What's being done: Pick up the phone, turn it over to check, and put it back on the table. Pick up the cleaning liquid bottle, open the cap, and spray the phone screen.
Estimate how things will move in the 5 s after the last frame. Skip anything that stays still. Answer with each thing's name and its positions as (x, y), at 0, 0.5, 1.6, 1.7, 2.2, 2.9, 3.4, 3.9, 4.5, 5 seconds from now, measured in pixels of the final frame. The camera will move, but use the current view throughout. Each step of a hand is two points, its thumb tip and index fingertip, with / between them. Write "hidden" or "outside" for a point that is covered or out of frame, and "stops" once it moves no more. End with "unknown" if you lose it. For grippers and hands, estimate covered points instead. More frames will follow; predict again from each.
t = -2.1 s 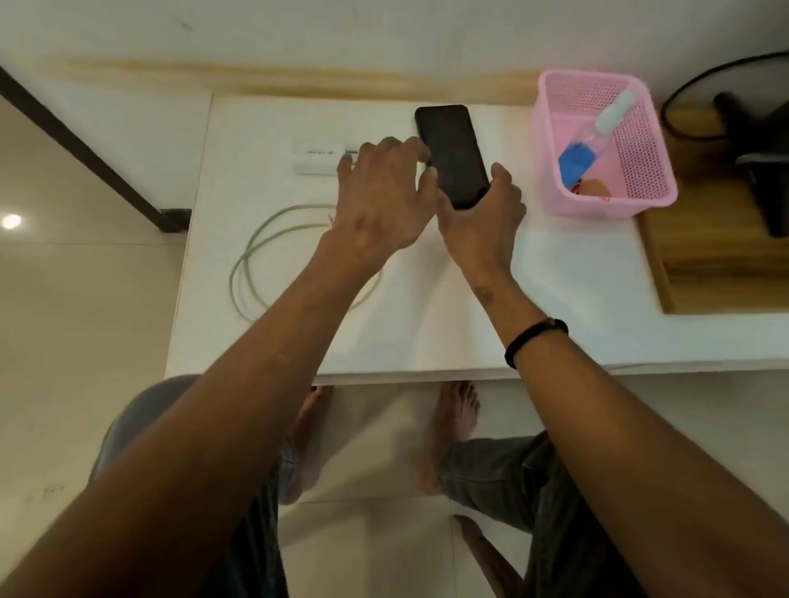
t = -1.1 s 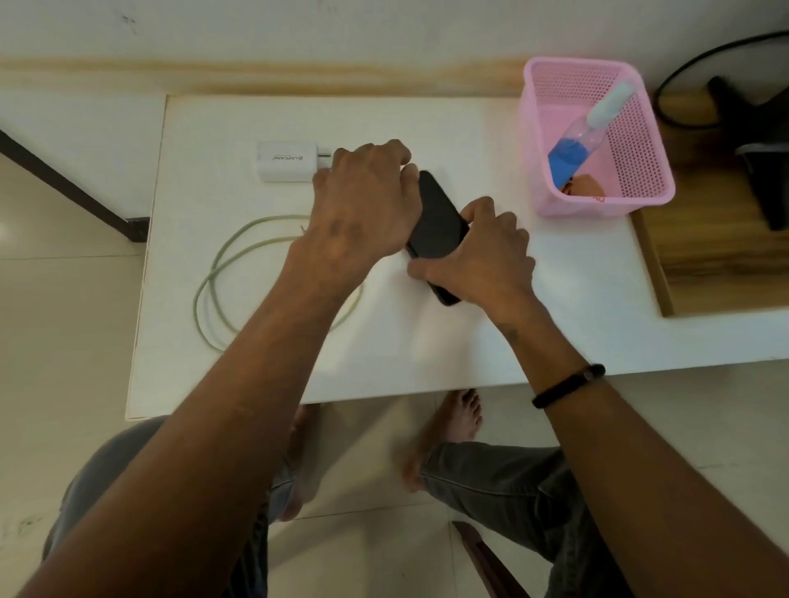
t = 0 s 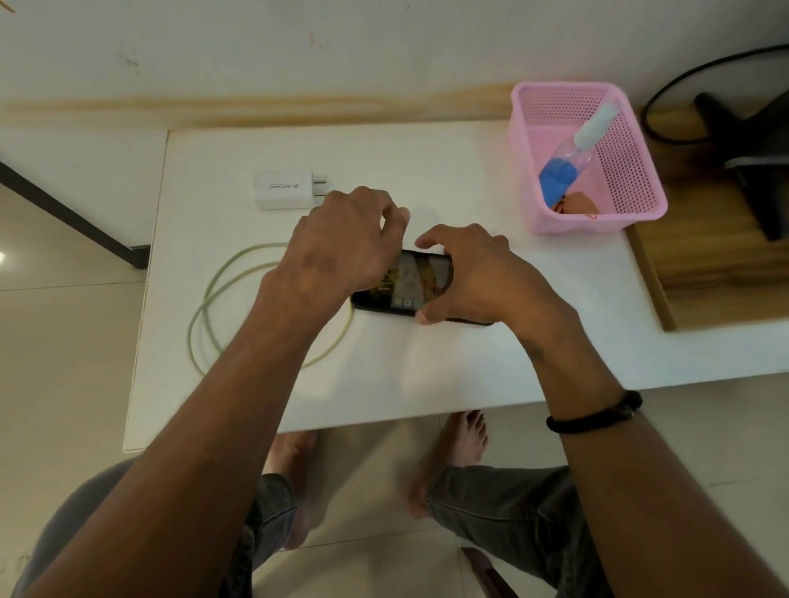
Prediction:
spray bottle of blue liquid: (572, 158) (572, 158) (619, 143) (629, 129) (447, 250) (455, 250) (466, 254) (454, 253) (459, 255) (469, 233)
small clear bottle cap: (607, 112) (607, 112) (698, 95) (727, 65) (447, 147) (449, 146) (444, 152) (438, 165) (436, 167) (403, 152)
left hand: (403, 204)/(395, 218) (426, 205)/(416, 218) (431, 154)/(427, 153) (429, 147)/(427, 151) (436, 128)/(472, 138) (437, 139)/(466, 143) (444, 141)/(462, 134) (433, 154)/(437, 151) (434, 154)/(432, 154) (403, 119)/(410, 146)
right hand: (414, 314)/(419, 242) (507, 193)/(545, 159) (582, 143)/(620, 112) (593, 127)/(634, 94) (448, 207)/(478, 151) (454, 170)/(448, 174) (461, 161)/(429, 211) (439, 168)/(424, 192) (438, 171)/(426, 207) (436, 190)/(423, 209)

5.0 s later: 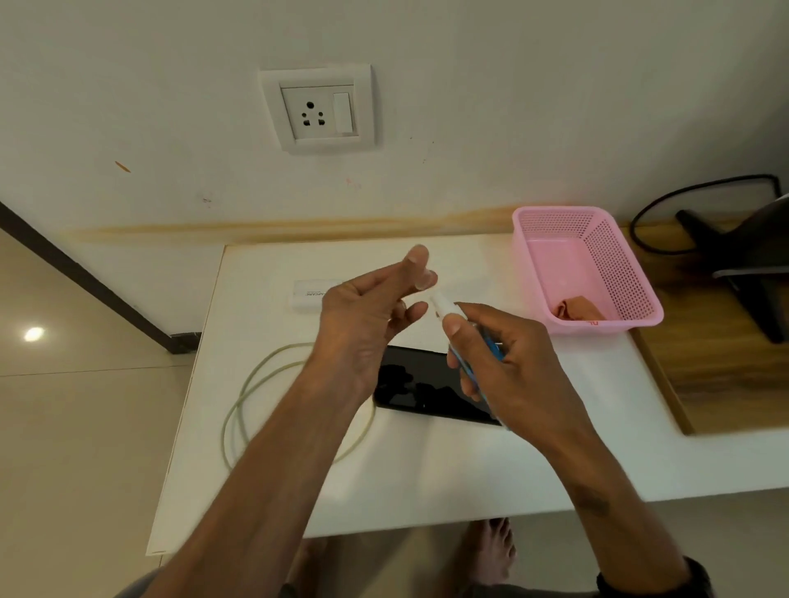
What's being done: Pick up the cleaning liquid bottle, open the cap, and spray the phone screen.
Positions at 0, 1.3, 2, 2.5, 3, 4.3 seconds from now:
spray bottle of blue liquid: (481, 349) (487, 373) (550, 406) hidden hidden hidden
small clear bottle cap: (423, 279) (398, 276) (390, 274) (383, 273) (369, 268) (373, 268)
left hand: (423, 257)/(429, 274) (398, 253)/(398, 263) (391, 250)/(389, 262) (384, 253)/(385, 265) (371, 249)/(374, 264) (373, 247)/(374, 262)
right hand: (451, 314)/(440, 327) (457, 309)/(456, 301) (525, 297)/(528, 361) (509, 333)/(531, 385) (501, 325)/(522, 367) (537, 322)/(552, 342)

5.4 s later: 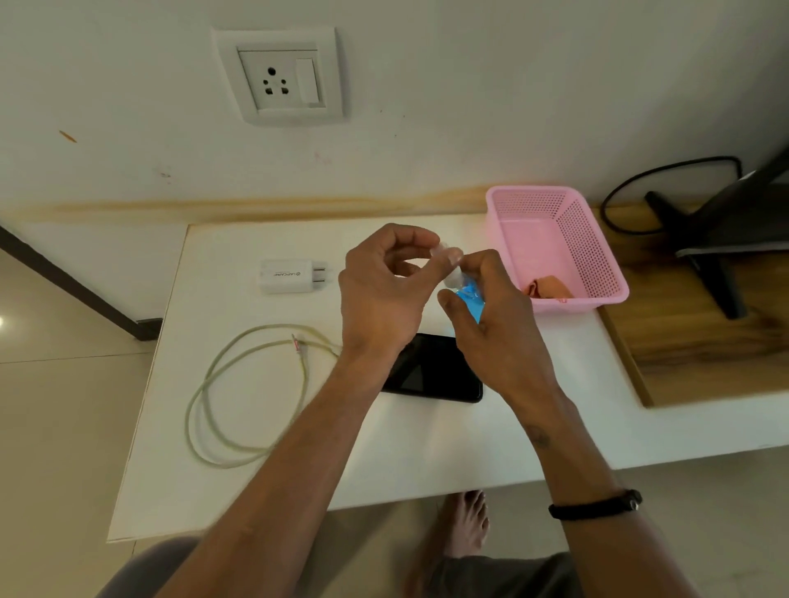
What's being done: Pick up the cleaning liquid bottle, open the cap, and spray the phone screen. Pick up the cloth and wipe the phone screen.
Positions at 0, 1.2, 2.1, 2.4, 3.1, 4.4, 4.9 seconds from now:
spray bottle of blue liquid: (467, 293) (465, 255) (473, 258) stops
small clear bottle cap: (444, 256) (484, 213) (499, 211) (461, 262) hidden hidden hidden
small orange cloth: (549, 289) (549, 289) (549, 289) (549, 289) (549, 289) (513, 298) (455, 338)
left hand: (454, 247)/(434, 241) (448, 274)/(445, 223) (446, 272)/(432, 229) (441, 278)/(430, 239) (434, 307)/(421, 284) (426, 279)/(436, 277) (450, 310)/(447, 301)
right hand: (440, 292)/(457, 270) (460, 240)/(480, 218) (491, 210)/(498, 208) (447, 262)/(466, 259) (476, 292)/(485, 291) (590, 255)/(548, 264) (460, 325)/(468, 301)

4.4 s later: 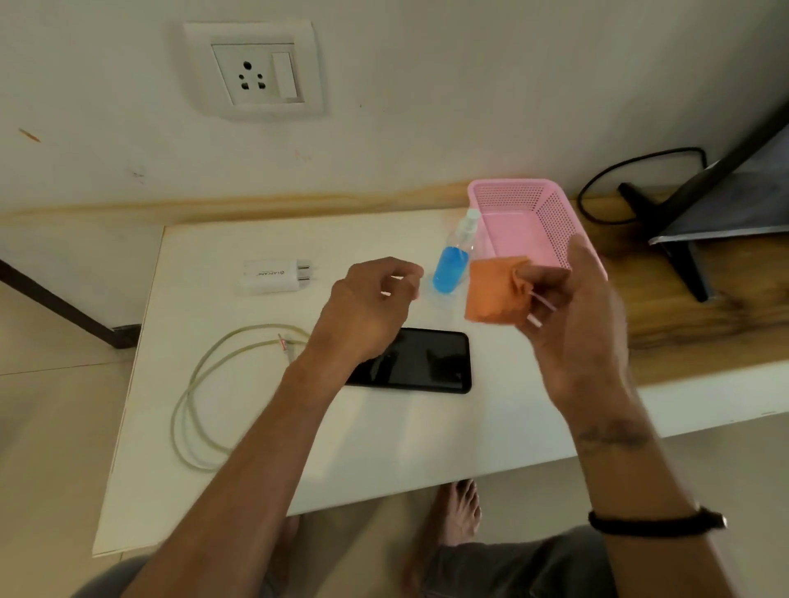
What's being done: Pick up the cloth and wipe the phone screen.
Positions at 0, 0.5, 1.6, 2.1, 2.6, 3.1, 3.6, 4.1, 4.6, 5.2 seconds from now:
small orange cloth: (498, 290) (442, 331) (444, 344) (428, 366) (459, 344) (410, 346) (421, 386) (427, 339) (374, 358) (448, 373)
left hand: (412, 273)/(422, 271) (437, 303)/(433, 295) (370, 399)/(367, 325) (367, 396)/(366, 328) stops
right hand: (571, 244)/(531, 254) (448, 318)/(454, 294) (439, 326)/(435, 329) (431, 385)/(421, 380) (459, 343)/(456, 334) (404, 338)/(410, 339) (407, 390)/(413, 380) (415, 323)/(426, 332) (366, 351)/(375, 348) (426, 371)/(439, 368)

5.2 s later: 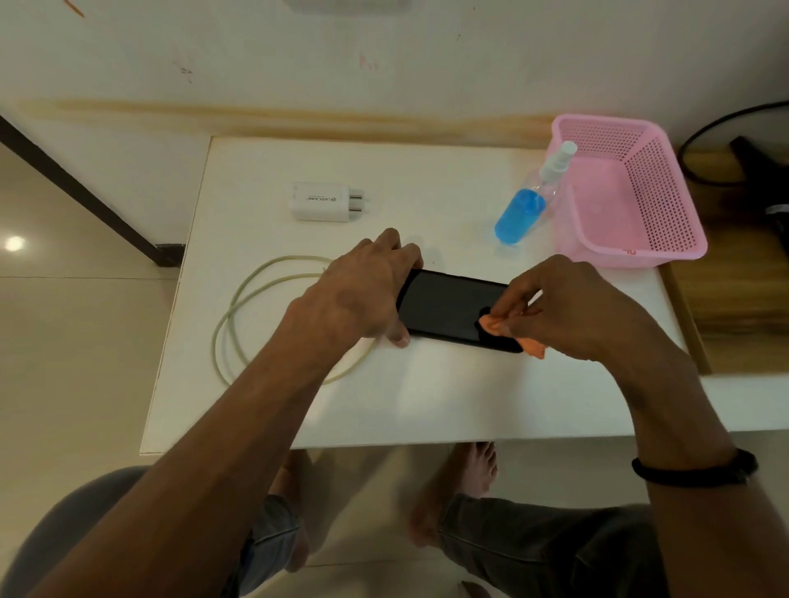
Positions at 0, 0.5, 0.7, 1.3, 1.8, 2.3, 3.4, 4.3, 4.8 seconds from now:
small orange cloth: (505, 329) (465, 272) (436, 274) (431, 326) (419, 270) (397, 295) (528, 275) (401, 272) (410, 320)
left hand: (407, 341)/(414, 269) (399, 339)/(387, 263) (394, 339)/(386, 276) (390, 339)/(387, 271) (390, 340)/(386, 271) (389, 341)/(390, 259) (395, 341)/(392, 266) (398, 344)/(384, 268) (397, 346)/(396, 268)
right hand: (481, 324)/(495, 323) (459, 258)/(468, 268) (432, 270)/(435, 267) (423, 331)/(419, 320) (418, 266)/(420, 264) (385, 300)/(374, 293) (518, 271)/(528, 267) (396, 267)/(400, 273) (409, 322)/(397, 303)

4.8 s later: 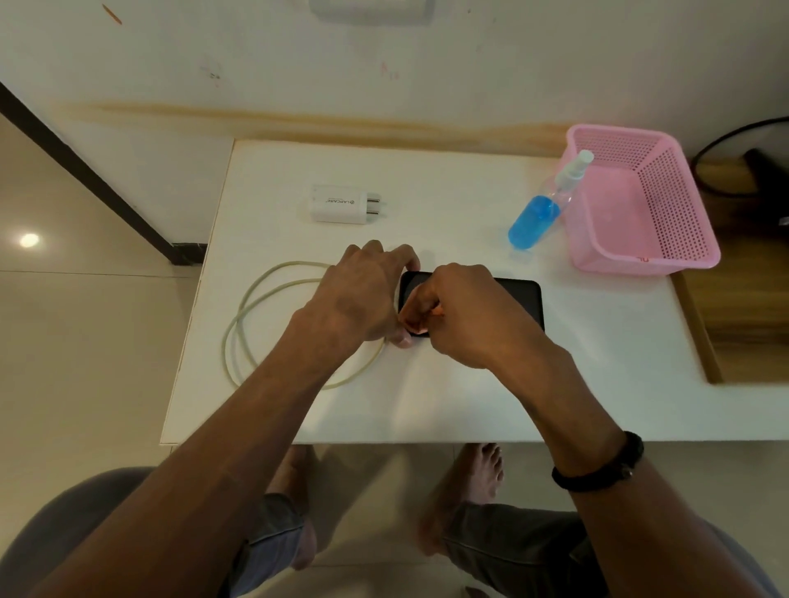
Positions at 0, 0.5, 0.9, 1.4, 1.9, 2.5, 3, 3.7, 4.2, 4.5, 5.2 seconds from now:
small orange cloth: (425, 321) (480, 323) (537, 332) (533, 274) (528, 288) (556, 375) (510, 286) (481, 348) (544, 284) (527, 286) (424, 287)
left hand: (412, 346)/(412, 270) (413, 343)/(414, 267) (413, 342)/(414, 269) (413, 345)/(411, 272) (412, 353)/(407, 277) (412, 355)/(411, 281) (416, 358)/(410, 282) (415, 360)/(407, 284) (417, 362)/(406, 282) (418, 361)/(402, 281) (415, 362)/(394, 281)
right hand: (424, 323)/(413, 305) (487, 324)/(494, 310) (533, 334)/(558, 307) (538, 284)/(535, 264) (533, 298)/(527, 280) (526, 366)/(540, 365) (506, 285)/(507, 276) (477, 363)/(466, 355) (537, 279)/(542, 276) (521, 280)/(535, 281) (419, 281)/(426, 286)

